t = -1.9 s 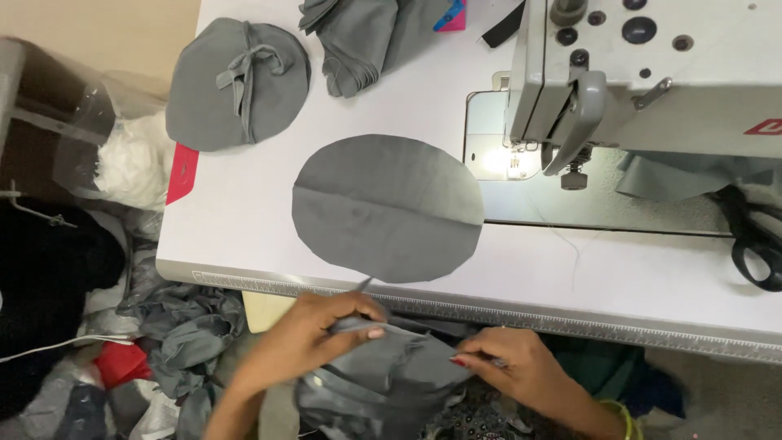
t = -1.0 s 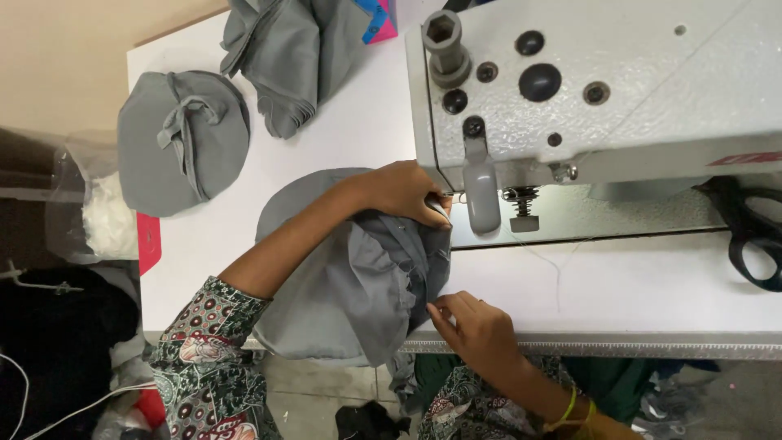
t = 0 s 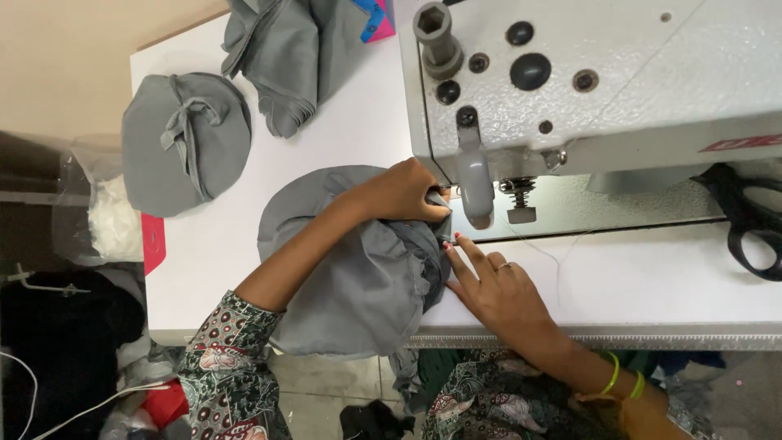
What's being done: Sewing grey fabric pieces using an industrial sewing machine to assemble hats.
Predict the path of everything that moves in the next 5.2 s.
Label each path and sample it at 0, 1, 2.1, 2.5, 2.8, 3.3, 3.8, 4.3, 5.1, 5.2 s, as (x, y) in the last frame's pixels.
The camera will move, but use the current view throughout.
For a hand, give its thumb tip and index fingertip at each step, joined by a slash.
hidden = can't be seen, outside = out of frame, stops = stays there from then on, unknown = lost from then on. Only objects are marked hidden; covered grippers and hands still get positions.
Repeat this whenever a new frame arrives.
gathered grey fabric hat body: (357, 279) (363, 277) (343, 253) (362, 218) (369, 211) (377, 207) (372, 214) (379, 211) (374, 207) (373, 206)
flat oval grey fabric panel: (299, 196) (299, 196) (304, 200) (315, 160) (319, 154) (313, 163) (310, 164) (317, 161) (317, 154) (315, 154)
left hand: (441, 212)/(435, 200) (444, 212)/(430, 204) (448, 261)/(454, 237) (472, 213)/(475, 187) (487, 201)/(482, 161) (498, 197)/(483, 139) (489, 215)/(473, 136) (494, 210)/(482, 143) (497, 201)/(480, 130) (496, 199)/(478, 128)
right hand: (453, 286)/(454, 249) (458, 297)/(464, 266) (466, 294)/(469, 266) (487, 261)/(499, 219) (497, 250)/(506, 203) (508, 241)/(512, 197) (505, 240)/(501, 193) (513, 239)/(509, 185) (522, 212)/(541, 157) (524, 203)/(549, 149)

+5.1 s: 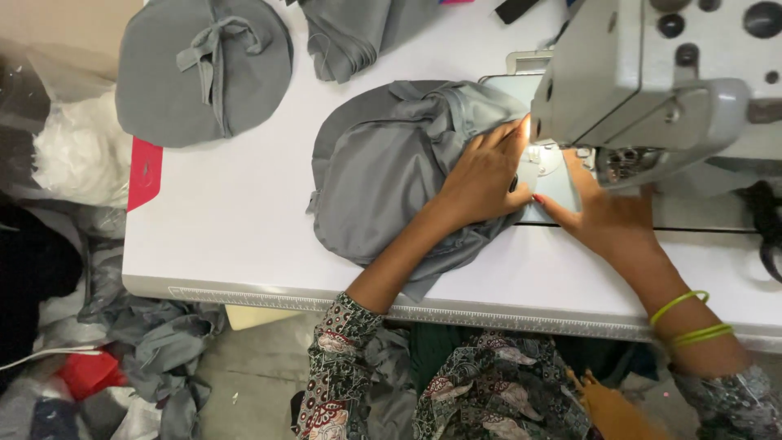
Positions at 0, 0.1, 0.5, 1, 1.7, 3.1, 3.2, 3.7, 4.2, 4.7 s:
gathered grey fabric hat body: (397, 181) (398, 179) (393, 184) (397, 184) (396, 186) (413, 173) (407, 169) (394, 160) stops
flat oval grey fabric panel: (354, 112) (352, 113) (349, 122) (356, 119) (349, 130) hidden hidden hidden hidden hidden
left hand: (525, 189)/(522, 117) (524, 187)/(521, 115) (522, 186)/(517, 115) (522, 187)/(514, 112) (523, 182)/(516, 112) (505, 232)/(512, 207) (526, 212)/(524, 195) (491, 168)/(495, 158) (504, 204)/(511, 187) (505, 197)/(515, 182)
right hand: (542, 205)/(567, 154) (544, 196)/(575, 148) (534, 201)/(554, 147) (535, 202)/(561, 145) (536, 195)/(570, 144) (469, 280)/(476, 229) (472, 281)/(474, 234) (473, 277)/(482, 229) (470, 273)/(481, 234) (472, 270)/(483, 232)

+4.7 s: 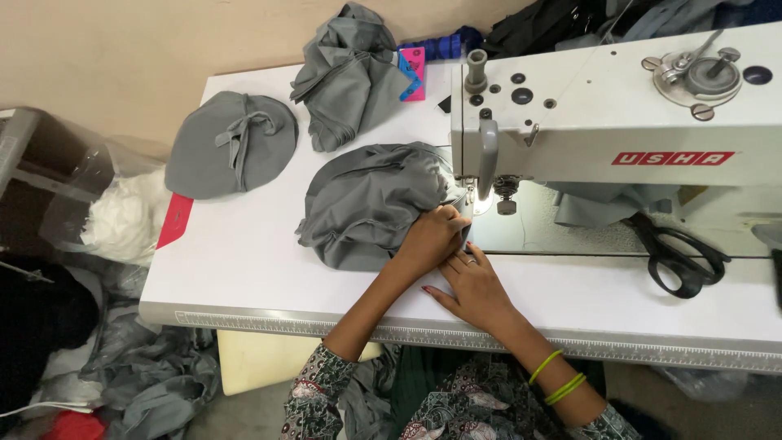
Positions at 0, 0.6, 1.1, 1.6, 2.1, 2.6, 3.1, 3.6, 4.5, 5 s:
gathered grey fabric hat body: (373, 205) (373, 204) (376, 212) (375, 211) (381, 216) (379, 212) (380, 235) (372, 213) stops
flat oval grey fabric panel: hidden hidden hidden hidden (327, 208) (390, 268) stops
left hand: (458, 234)/(466, 224) (452, 228)/(458, 222) (460, 225)/(462, 222) (463, 225)/(460, 221) (467, 223)/(462, 219) (426, 232)/(411, 203) (334, 277)/(331, 277) (374, 266)/(363, 251) (327, 270)/(331, 250) (328, 250)/(333, 242)
right hand: (427, 290)/(439, 262) (425, 295)/(438, 258) (428, 286)/(445, 255) (426, 293)/(442, 259) (437, 281)/(450, 255) (436, 278)/(446, 245) (440, 282)/(447, 253) (407, 310)/(413, 272) (405, 313)/(418, 262) (415, 285)/(413, 260)

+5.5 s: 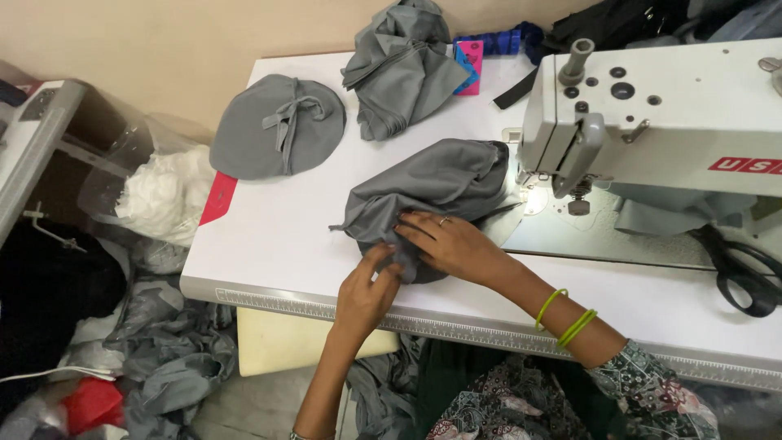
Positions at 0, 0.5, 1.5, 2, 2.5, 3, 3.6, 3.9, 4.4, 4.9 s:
flat oval grey fabric panel: (418, 269) (418, 269) (418, 269) (418, 269) (418, 269) (418, 269) (381, 238) (385, 239) (382, 239) (381, 244)
left hand: (393, 276)/(397, 267) (397, 263)/(384, 253) (361, 197)/(361, 192) (355, 228)/(358, 221) (349, 224)/(351, 221) (351, 221)/(349, 217) (370, 265)/(376, 249) (375, 266)/(382, 253) stops
right hand: (423, 258)/(401, 224) (419, 247)/(412, 233) (420, 255)/(415, 233) (412, 275)/(401, 263) (400, 279)/(386, 264) (398, 278)/(385, 265) (398, 276)/(389, 264) (415, 270)/(411, 259) (445, 266)/(432, 257) (428, 283)/(424, 270)

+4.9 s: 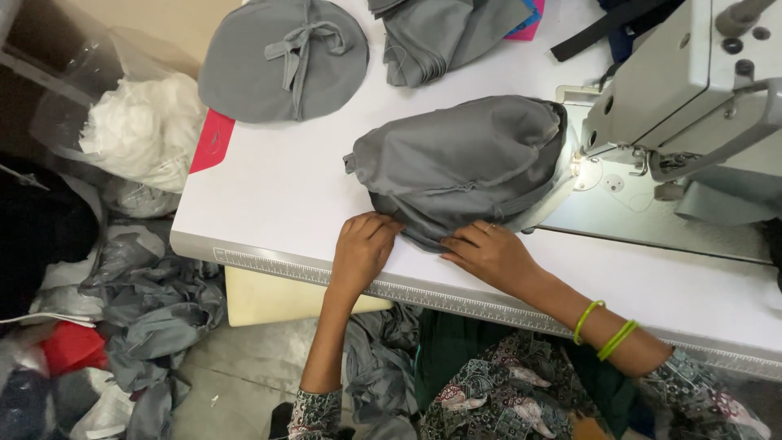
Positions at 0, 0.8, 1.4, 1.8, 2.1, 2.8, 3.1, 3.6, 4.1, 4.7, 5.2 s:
gathered grey fabric hat body: (462, 166) (463, 163) (460, 160) (458, 162) (460, 161) (461, 158) (462, 161) (462, 165) (462, 167) (465, 180) (475, 181)
left hand: (392, 237)/(401, 225) (396, 243)/(402, 229) (428, 259)/(437, 243) (430, 253)/(436, 236) (434, 255)/(438, 238) (438, 258)/(453, 236) (442, 258)/(457, 238) (442, 258)/(454, 242) (441, 260)/(453, 243) (469, 281)/(482, 261) (498, 288)/(512, 261)
right hand: (451, 259)/(448, 245) (462, 260)/(447, 242) (469, 255)/(455, 240) (468, 255)/(454, 240) (469, 258)/(454, 243) (504, 214)/(513, 188) (533, 202)/(530, 182) (581, 203)/(564, 183) (591, 217)/(570, 194) (605, 203)/(578, 182) (597, 215)/(567, 198)

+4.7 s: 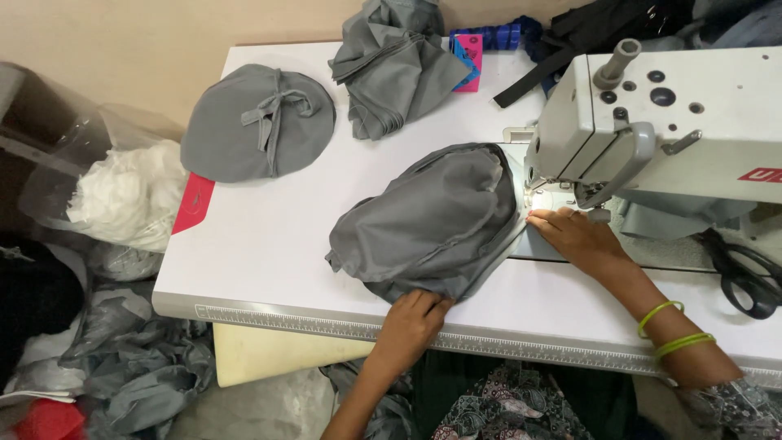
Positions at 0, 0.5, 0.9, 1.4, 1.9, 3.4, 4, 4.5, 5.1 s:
gathered grey fabric hat body: (428, 222) (437, 223) (439, 224) (442, 219) (449, 215) (449, 197) (450, 181) (447, 185) (447, 174)
left hand: (439, 319)/(449, 299) (467, 324)/(477, 296) (471, 323)/(482, 295) (490, 307)/(496, 284) (503, 295)/(509, 273) (512, 264)/(513, 250) (513, 234)/(515, 229) (514, 228)/(515, 224) (486, 189)/(487, 179)
right hand: (556, 234)/(530, 217) (550, 246)/(522, 232) (556, 248)/(531, 234) (562, 233)/(530, 217) (553, 251)/(524, 237) (558, 239)/(527, 225) (552, 213)/(528, 201) (543, 216)/(529, 204) (547, 221)/(532, 212)

